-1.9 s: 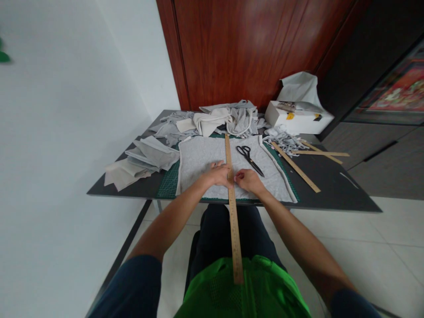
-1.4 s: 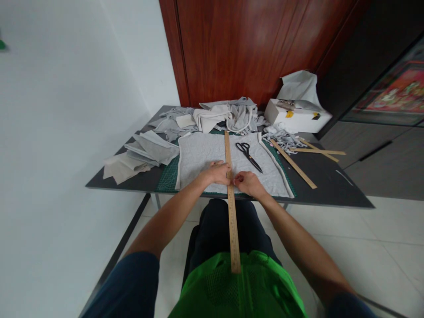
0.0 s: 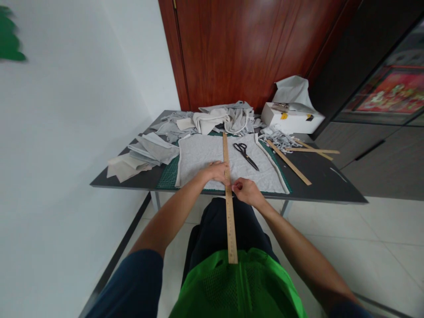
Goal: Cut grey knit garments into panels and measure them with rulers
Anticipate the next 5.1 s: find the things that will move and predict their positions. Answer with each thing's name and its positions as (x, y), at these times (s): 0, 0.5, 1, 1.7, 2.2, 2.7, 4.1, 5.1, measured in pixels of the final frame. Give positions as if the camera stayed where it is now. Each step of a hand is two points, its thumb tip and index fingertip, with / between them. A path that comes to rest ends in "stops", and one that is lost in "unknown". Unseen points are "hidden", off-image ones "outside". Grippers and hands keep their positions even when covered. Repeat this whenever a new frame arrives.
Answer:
long wooden ruler: (229, 196) (228, 198) (227, 200) (225, 191) (224, 188) (225, 191) (276, 163) (288, 170)
pink tailor's chalk: (233, 186) (233, 177) (233, 185) (258, 151) (265, 145) stops
left hand: (228, 187)/(230, 171) (227, 187)/(229, 172) (226, 187)/(229, 171) (231, 157)/(232, 154) (227, 153)/(226, 151) (226, 155)/(221, 151) (234, 154)/(235, 152) (222, 152)/(226, 150)
right hand: (234, 187)/(233, 188) (233, 178)/(232, 178) (235, 185)/(233, 185) (254, 150)/(254, 154) (265, 145)/(265, 149) (251, 152)/(251, 149) (266, 151)/(264, 146) (239, 147)/(241, 147)

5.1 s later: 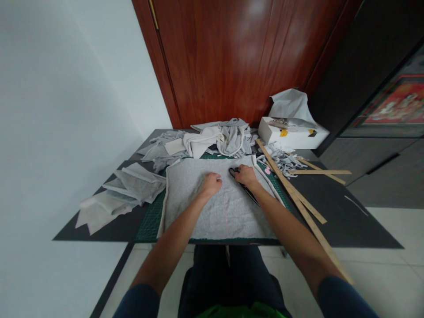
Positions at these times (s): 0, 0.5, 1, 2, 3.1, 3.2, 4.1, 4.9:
black scissors: (244, 185) (238, 182) (231, 179) (234, 163) (242, 148) (240, 144) (232, 166) (242, 185)
grey knit fabric panel: (222, 196) (222, 196) (222, 196) (222, 196) (223, 189) (224, 182) (223, 178) (225, 185)
left hand: (218, 181)/(222, 177) (227, 181)/(231, 181) (236, 180)/(234, 178) (212, 173)/(214, 176) (209, 163)/(210, 161) unknown

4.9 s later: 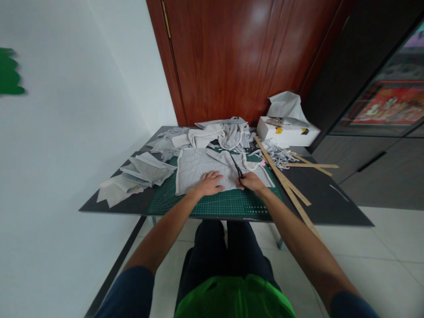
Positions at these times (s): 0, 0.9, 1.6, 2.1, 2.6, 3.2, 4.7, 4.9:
black scissors: (238, 170) (233, 189) (235, 209) (236, 213) (232, 207) (232, 207) (231, 202) (230, 199)
left hand: (222, 188)/(223, 177) (223, 191)/(223, 192) stops
right hand: (235, 180)/(239, 187) (229, 189)/(230, 196) (234, 206)/(233, 221) (237, 211)/(235, 227) (230, 204)/(229, 217) (228, 206)/(229, 217) (229, 202)/(230, 211) (229, 200)/(229, 208)

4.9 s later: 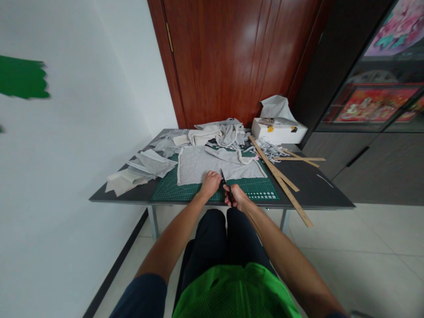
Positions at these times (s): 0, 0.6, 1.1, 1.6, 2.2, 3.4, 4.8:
black scissors: (225, 185) (224, 183) (224, 181) (223, 179) (223, 177) (221, 172) (233, 168)
right hand: (224, 187)/(225, 194) (223, 185)/(224, 191) (223, 183)/(224, 189) (222, 181)/(222, 187) (222, 180)/(223, 185) (220, 175)/(221, 179) (232, 177)/(233, 183)

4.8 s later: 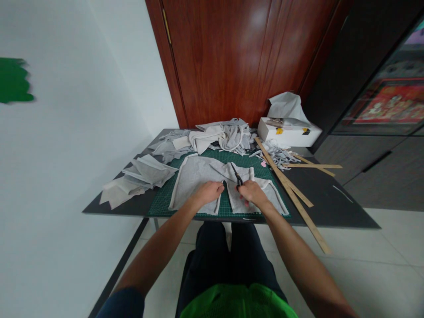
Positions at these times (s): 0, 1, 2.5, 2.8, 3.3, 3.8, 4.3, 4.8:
black scissors: (238, 178) (236, 163) (235, 172) (228, 183) (230, 197) (228, 195) (225, 189) (225, 189)
left hand: (222, 187)/(223, 192) (214, 167)/(215, 164) (214, 172)/(211, 167) (215, 176)/(215, 176) (220, 184)/(220, 186) stops
right hand: (237, 188)/(239, 195) (240, 171)/(243, 170) (233, 175)/(236, 182) (227, 184)/(229, 190) (229, 199)/(229, 207) (227, 196)/(227, 205) (225, 191)/(225, 199) (224, 193)/(225, 200)

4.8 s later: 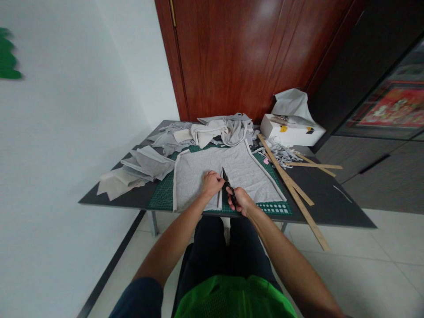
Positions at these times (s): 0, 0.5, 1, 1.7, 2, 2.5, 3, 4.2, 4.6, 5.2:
black scissors: (228, 185) (227, 182) (226, 179) (224, 175) (223, 173) (224, 172) (223, 169) (221, 164) stops
left hand: (221, 180)/(222, 182) (220, 179)/(222, 182) (220, 179)/(221, 182) (219, 179)/(220, 183) (219, 179)/(221, 183) (218, 181)/(220, 183) (217, 181)/(220, 183) (218, 181)/(222, 183) (211, 164)/(217, 166) (214, 162)/(214, 155)
right hand: (227, 188)/(228, 195) (226, 186)/(227, 192) (224, 183)/(225, 189) (223, 178)/(222, 184) (223, 177)/(222, 183) (223, 174)/(223, 180) (222, 172)/(223, 176) (220, 167)/(220, 170) stops

